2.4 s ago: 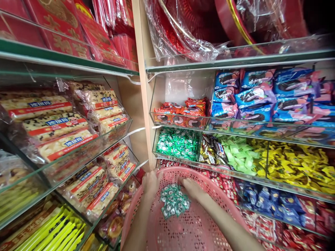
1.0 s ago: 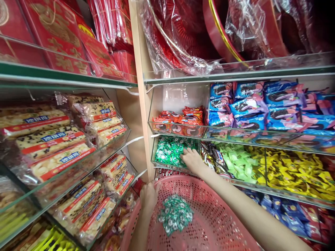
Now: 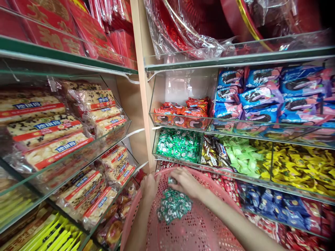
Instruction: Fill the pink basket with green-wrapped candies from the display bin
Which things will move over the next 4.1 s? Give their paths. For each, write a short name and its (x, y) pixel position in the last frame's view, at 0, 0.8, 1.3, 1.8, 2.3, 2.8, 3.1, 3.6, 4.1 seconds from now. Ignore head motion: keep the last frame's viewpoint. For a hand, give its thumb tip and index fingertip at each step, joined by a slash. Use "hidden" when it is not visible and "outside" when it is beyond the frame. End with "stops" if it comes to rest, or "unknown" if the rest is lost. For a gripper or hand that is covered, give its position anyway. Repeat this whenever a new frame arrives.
green-wrapped candy: hidden hidden hidden hidden (182, 151) (175, 183) hidden hidden hidden
right hand: (170, 185)/(170, 181) (173, 196)/(172, 191) (182, 154)/(179, 154) (184, 153)/(183, 148) (180, 152)/(179, 152) (175, 184)/(175, 183) (175, 190)/(172, 188) (169, 198)/(167, 197) (171, 199)/(168, 201)

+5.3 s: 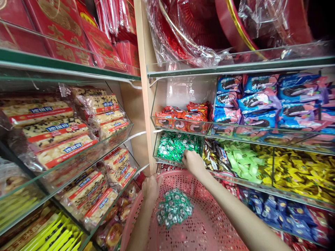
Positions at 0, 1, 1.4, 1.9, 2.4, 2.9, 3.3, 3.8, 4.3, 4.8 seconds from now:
pink perforated plastic basket: (185, 219) (187, 222) (186, 216) (185, 213) (185, 213) (186, 222) (189, 227) (189, 227) (189, 223) (187, 220)
green-wrapped candy: hidden hidden hidden hidden (182, 155) (171, 176) hidden hidden hidden hidden
right hand: (186, 157)/(185, 157) (171, 198)/(167, 199) (169, 197)/(168, 196) (178, 156)/(178, 157) (182, 153)/(181, 155) (175, 177)/(172, 178) (175, 199)/(171, 201) (176, 202)/(170, 203) (174, 189)/(171, 193) (191, 160)/(188, 158)

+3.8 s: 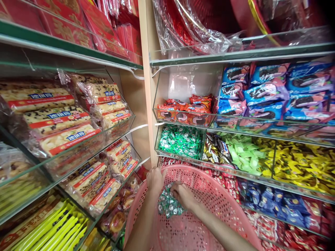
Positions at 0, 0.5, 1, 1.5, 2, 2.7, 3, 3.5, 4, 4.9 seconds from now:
pink perforated plastic basket: (188, 215) (189, 211) (187, 208) (186, 214) (185, 214) (188, 216) (189, 214) (187, 210) (185, 206) (185, 208)
right hand: (176, 192)/(171, 194) (175, 180)/(172, 183) (192, 152)/(189, 151) (193, 150)/(189, 149) (175, 180)/(171, 179) (175, 195)/(173, 197) (175, 195)/(173, 197) (173, 165)/(174, 169) (175, 150)/(177, 148) (177, 156)/(174, 159)

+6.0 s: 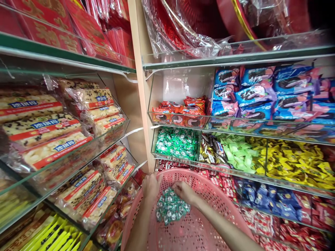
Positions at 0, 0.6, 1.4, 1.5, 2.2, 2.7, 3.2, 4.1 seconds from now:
pink perforated plastic basket: (185, 218) (185, 212) (185, 208) (185, 209) (186, 211) (187, 215) (189, 217) (186, 206)

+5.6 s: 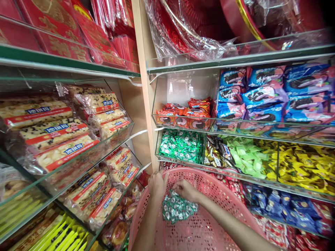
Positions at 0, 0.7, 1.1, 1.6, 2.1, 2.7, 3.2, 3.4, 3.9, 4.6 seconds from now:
pink perforated plastic basket: (194, 217) (194, 215) (191, 213) (191, 210) (191, 210) (191, 211) (191, 215) (191, 216) (192, 216) (194, 217)
right hand: (176, 191)/(173, 193) (175, 190)/(173, 188) (170, 154)/(169, 154) (168, 153)/(168, 151) (167, 153)/(168, 152) (167, 144)/(175, 147) (165, 146)/(173, 149) (166, 162)/(169, 163) (176, 199)/(175, 199) unknown

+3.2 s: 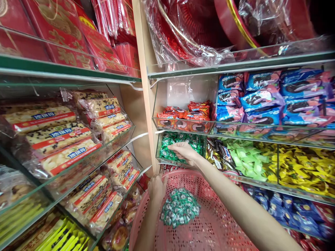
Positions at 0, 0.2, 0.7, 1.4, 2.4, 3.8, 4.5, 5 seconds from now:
pink perforated plastic basket: (193, 219) (193, 220) (193, 220) (196, 221) (192, 210) (194, 227) (195, 224) hidden
left hand: (166, 175)/(162, 175) (167, 175)/(163, 175) (167, 176)/(163, 175) (166, 175)/(163, 174) (165, 176)/(162, 175) (167, 179)/(164, 178) (170, 181)/(167, 180) unknown
right hand: (166, 149)/(174, 152) (167, 165)/(170, 166) (177, 203)/(176, 203) unknown

